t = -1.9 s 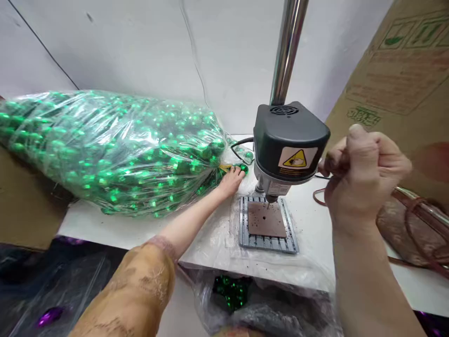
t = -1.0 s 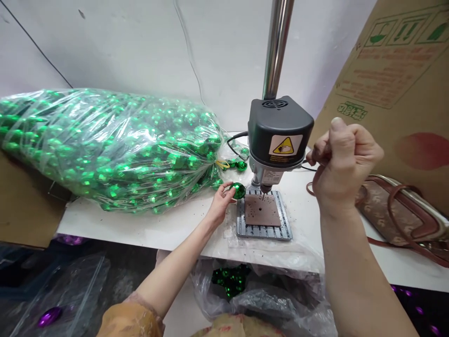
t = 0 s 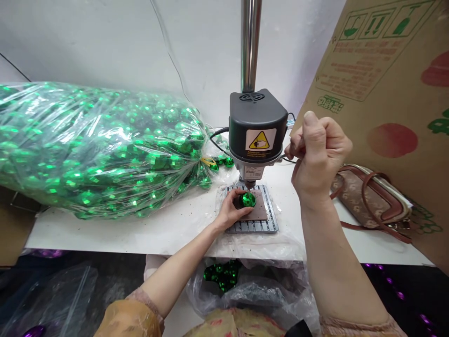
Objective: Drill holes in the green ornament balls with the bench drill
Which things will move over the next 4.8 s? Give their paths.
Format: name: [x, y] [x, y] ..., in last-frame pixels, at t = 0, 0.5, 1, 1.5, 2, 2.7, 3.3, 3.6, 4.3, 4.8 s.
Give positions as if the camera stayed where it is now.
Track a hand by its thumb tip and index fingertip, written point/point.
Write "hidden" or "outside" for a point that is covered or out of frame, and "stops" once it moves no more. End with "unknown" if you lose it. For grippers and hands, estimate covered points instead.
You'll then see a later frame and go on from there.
drill press feed lever: [289, 153] [289, 162] [287, 166] [284, 169] [284, 170] [286, 159] [283, 159] [284, 156] [287, 159] [287, 160]
green ornament ball: [248, 199] [249, 200] [249, 200] [249, 200] [249, 201] [233, 275] hidden hidden hidden hidden
green ornament ball: [229, 163] [229, 163] [229, 163] [229, 163] [229, 163] [229, 163] hidden hidden [239, 192] [246, 199]
left hand: [255, 208]/[246, 193] [256, 208]/[248, 193] [256, 208]/[248, 193] [256, 208]/[248, 193] [256, 209]/[247, 194] [241, 295]/[244, 278] unknown
right hand: [307, 111]/[307, 146] [311, 133]/[307, 167] [304, 165]/[306, 191] [296, 177]/[304, 199] [297, 179]/[302, 202] [311, 124]/[309, 157] [307, 127]/[310, 159] [307, 127]/[310, 160] [311, 128]/[308, 158] [313, 129]/[307, 158]

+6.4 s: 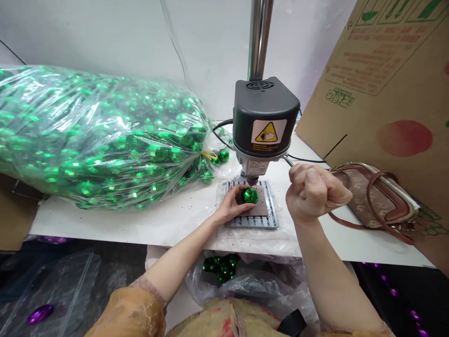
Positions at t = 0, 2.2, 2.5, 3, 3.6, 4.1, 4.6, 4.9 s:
drill press feed lever: [290, 164] [292, 152] [295, 155] [297, 156] [297, 155] [295, 157] [292, 160] [290, 164]
green ornament ball: [224, 155] [225, 162] [229, 185] [247, 190] [253, 197] stops
left hand: [257, 205]/[250, 188] [231, 167]/[221, 161] [228, 180]/[226, 177] [242, 185]/[241, 178] [252, 200]/[248, 187] stops
right hand: [306, 171]/[311, 197] [326, 121]/[315, 158] [329, 120]/[316, 157] [332, 121]/[317, 157] [331, 123]/[316, 158] [324, 139]/[318, 172] [312, 162]/[313, 190] [306, 169]/[311, 195]

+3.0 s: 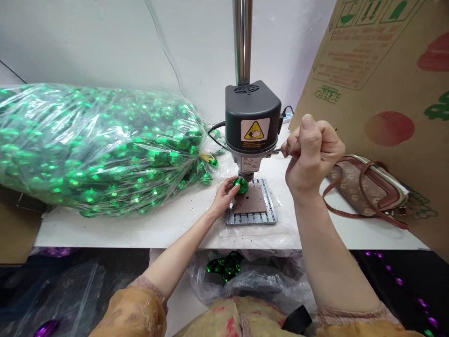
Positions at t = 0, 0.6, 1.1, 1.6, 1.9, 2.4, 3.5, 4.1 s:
green ornament ball: [241, 186] [248, 192] [247, 191] [247, 191] [246, 191] [246, 191] hidden hidden
green ornament ball: [213, 163] [213, 163] [213, 163] [213, 163] [213, 163] [213, 163] [213, 162] [228, 183]
left hand: [239, 184]/[238, 178] [250, 198]/[246, 186] [250, 199]/[245, 186] [251, 199]/[245, 186] [251, 199]/[245, 186] [251, 199]/[245, 187] [220, 168]/[225, 167] [231, 185]/[231, 174]
right hand: [308, 117]/[301, 150] [307, 119]/[301, 151] [303, 133]/[303, 164] [297, 155]/[301, 181] [293, 162]/[301, 186] [295, 145]/[301, 174] [300, 110]/[300, 141] [302, 111]/[300, 142]

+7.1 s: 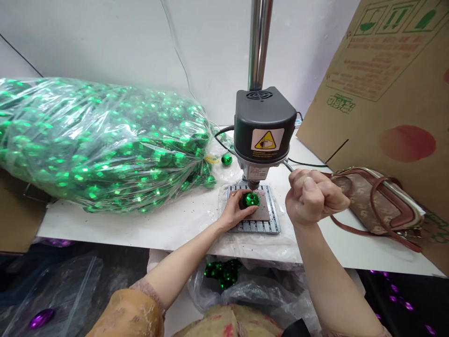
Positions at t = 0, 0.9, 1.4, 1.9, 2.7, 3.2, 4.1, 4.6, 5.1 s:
drill press feed lever: [290, 168] [293, 157] [292, 155] [292, 153] [295, 157] [296, 157] [293, 165] stops
green ornament ball: [252, 199] [233, 272] hidden hidden hidden hidden hidden hidden hidden
green ornament ball: [227, 159] [227, 159] [230, 166] [232, 171] [250, 197] [251, 199] stops
left hand: [256, 207]/[251, 193] [240, 291]/[245, 276] unknown
right hand: [301, 181]/[311, 202] [315, 116]/[318, 150] [315, 118]/[315, 152] [316, 117]/[311, 151] [319, 118]/[315, 153] [320, 117]/[316, 153] [316, 155]/[315, 185] [306, 176]/[311, 199] [310, 167]/[313, 194]

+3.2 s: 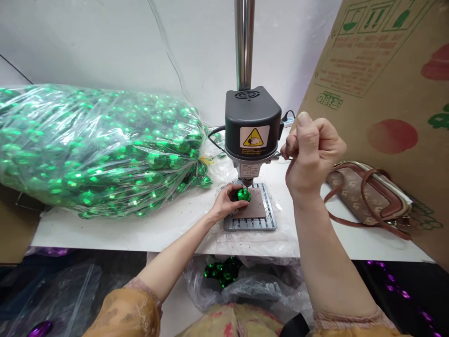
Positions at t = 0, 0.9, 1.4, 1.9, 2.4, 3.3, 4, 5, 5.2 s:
drill press feed lever: [283, 153] [281, 160] [280, 164] [281, 163] [281, 155] stops
green ornament ball: [243, 196] [246, 197] [247, 197] [246, 197] [233, 256] hidden hidden hidden hidden
green ornament ball: hidden hidden hidden hidden hidden [204, 177] [211, 177] [215, 166] [216, 164]
left hand: [251, 202]/[243, 188] [256, 206]/[247, 190] [255, 206]/[247, 190] [256, 206]/[246, 191] [246, 268]/[250, 256] [205, 183]/[205, 173] [204, 187]/[208, 175] [215, 174]/[215, 169] [219, 175]/[220, 168]
right hand: [302, 113]/[302, 148] [301, 150]/[304, 179] [294, 170]/[301, 193] [297, 162]/[302, 188] [301, 116]/[302, 150] [298, 122]/[298, 154] [298, 121]/[299, 154] [300, 125]/[300, 153] [302, 125]/[302, 154]

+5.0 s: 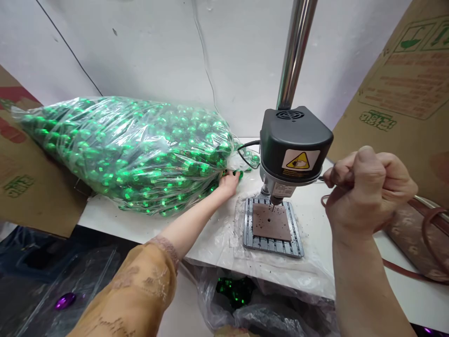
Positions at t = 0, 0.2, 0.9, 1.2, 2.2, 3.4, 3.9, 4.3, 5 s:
drill press feed lever: [326, 178] [327, 178] [327, 181] [329, 180] [329, 179] [324, 187] [322, 188] [326, 180] [327, 180]
green ornament ball: [238, 175] [239, 173] [249, 205] [259, 205] [271, 213] [272, 215] [273, 214] [270, 213] hidden
left hand: [237, 183]/[238, 178] [241, 184]/[243, 177] [246, 198]/[247, 197] [261, 205]/[254, 197] [276, 224]/[270, 206] [276, 225]/[270, 206] [275, 224]/[270, 207] [278, 223]/[269, 206] [253, 287]/[261, 271]
right hand: [358, 150]/[353, 179] [361, 150]/[356, 181] [365, 149]/[358, 181] [367, 149]/[357, 180] [368, 152]/[354, 180] [346, 193]/[352, 221] [340, 204]/[347, 227] [356, 149]/[354, 184] [365, 146]/[358, 180]

